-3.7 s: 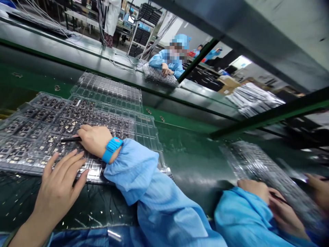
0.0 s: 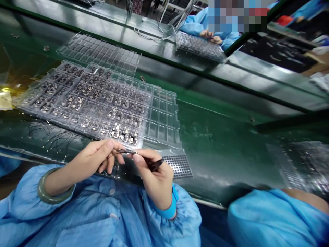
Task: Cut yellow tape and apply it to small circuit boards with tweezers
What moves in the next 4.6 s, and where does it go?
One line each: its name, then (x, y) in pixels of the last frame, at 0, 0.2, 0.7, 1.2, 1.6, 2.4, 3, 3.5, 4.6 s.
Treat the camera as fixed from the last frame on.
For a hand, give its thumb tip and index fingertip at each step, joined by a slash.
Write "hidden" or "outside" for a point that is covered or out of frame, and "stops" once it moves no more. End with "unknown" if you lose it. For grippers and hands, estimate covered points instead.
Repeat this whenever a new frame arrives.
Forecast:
black tweezers: (156, 165) (156, 180) (157, 177) (159, 175) (155, 174) (154, 170) (155, 175) (155, 181) (169, 183)
small black circuit board: (125, 152) (129, 165) (133, 168) (134, 166) (132, 164) (131, 161) (132, 165) (131, 171) (137, 174)
left hand: (116, 141)/(124, 153) (126, 160)/(127, 166) (124, 166)/(131, 165) (125, 161)/(129, 160) (123, 160)/(125, 159) (124, 156)/(127, 156) (124, 160)/(129, 158) (127, 165)/(127, 170) (127, 166)/(126, 171)
right hand: (133, 156)/(130, 153) (136, 167)/(132, 161) (135, 168)/(132, 164) (138, 164)/(134, 164) (135, 163)/(131, 162) (134, 160)/(131, 162) (135, 165)/(133, 166) (133, 171)/(131, 171) (153, 173)/(146, 172)

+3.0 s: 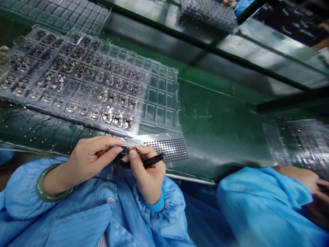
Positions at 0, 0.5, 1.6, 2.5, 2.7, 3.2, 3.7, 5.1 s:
black tweezers: (152, 161) (151, 166) (167, 168) (170, 147) (171, 147) (170, 148) (171, 147) (177, 162)
small black circuit board: (127, 151) (126, 157) (132, 160) (138, 165) stops
clear sheet of black stickers: (167, 148) (167, 148) (167, 148) (174, 143) (174, 142) (174, 142) (173, 141) (170, 145)
left hand: (117, 147)/(123, 144) (121, 151)/(122, 157) (121, 153)/(120, 157) (133, 158)/(132, 163) (133, 158)/(132, 163) (133, 158)/(131, 164) (132, 157)/(131, 162) (134, 158)/(132, 161)
right hand: (130, 151)/(128, 152) (128, 157)/(126, 157) (149, 159)/(142, 158) (156, 140)/(158, 142) (155, 140)/(157, 141) (155, 141)/(156, 142) (157, 139)/(158, 142) (166, 154)/(163, 155)

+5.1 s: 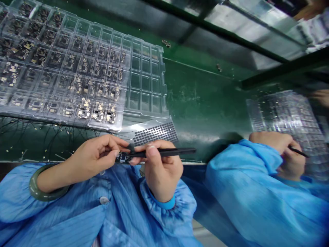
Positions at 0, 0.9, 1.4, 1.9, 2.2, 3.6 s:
black tweezers: (162, 152) (154, 153) (166, 167) (146, 162) (144, 179) (163, 161)
small black circuit board: (123, 158) (121, 159) (125, 161) (123, 158) (122, 163) (116, 145)
left hand: (119, 152)/(117, 156) (118, 153)/(115, 157) (119, 155)/(117, 159) (117, 151)/(117, 158) (118, 157)/(112, 163) (64, 163)/(57, 112)
right hand: (150, 145)/(148, 146) (138, 146)/(139, 147) (138, 154)/(140, 154) (130, 155)/(128, 160) (125, 163)/(125, 171) (130, 137)/(128, 138)

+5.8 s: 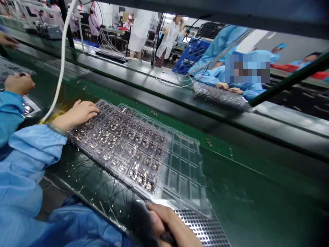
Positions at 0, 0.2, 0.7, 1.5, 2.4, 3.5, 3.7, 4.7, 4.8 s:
small black circuit board: hidden hidden hidden (146, 205) (153, 233) (144, 225) (144, 226) outside outside
left hand: (96, 114)/(98, 113) (98, 114)/(100, 113) (98, 114)/(98, 116) (138, 200)/(144, 200) (135, 222)/(150, 223) (137, 213)/(137, 219) (137, 214)/(135, 220) outside outside

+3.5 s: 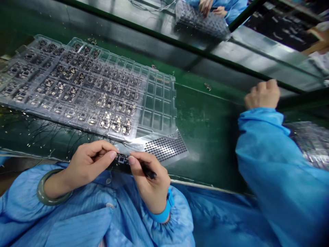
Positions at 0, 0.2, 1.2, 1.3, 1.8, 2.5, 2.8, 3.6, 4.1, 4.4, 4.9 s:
black tweezers: (149, 172) (148, 172) (161, 164) (169, 165) (163, 173) (160, 169) (161, 168) (164, 168) (160, 169) (158, 175) (175, 174)
small black circuit board: (122, 158) (122, 159) (130, 186) (127, 184) (126, 189) (128, 188) (128, 187) (128, 174) stops
left hand: (114, 152)/(117, 156) (115, 153)/(116, 157) (124, 174)/(122, 182) (120, 174)/(119, 181) (116, 176)/(115, 184) (122, 177)/(119, 183) (121, 175)/(119, 182) (126, 164)/(124, 171) (126, 163)/(123, 170) (126, 163)/(123, 170) (122, 162)/(120, 168)
right hand: (131, 157)/(127, 155) (130, 159)/(125, 157) (150, 156)/(150, 153) (154, 156)/(153, 154) (148, 164)/(149, 165) (143, 163)/(145, 165) (143, 162)/(144, 163) (146, 159)/(148, 159) (142, 159)/(143, 158) (136, 163)/(139, 162) (167, 164)/(155, 165)

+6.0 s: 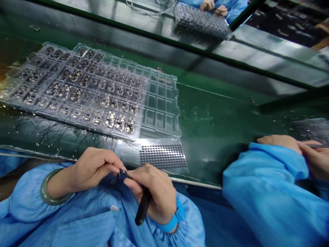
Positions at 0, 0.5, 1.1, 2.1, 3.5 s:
black tweezers: (143, 204) (146, 208) (136, 203) hidden (109, 66)
small black circuit board: (122, 175) (124, 176) (117, 172) hidden (97, 81)
left hand: (117, 166)/(122, 166) (119, 171)/(125, 172) (112, 167)/(117, 167) (79, 143)/(86, 133) (75, 120)/(78, 112)

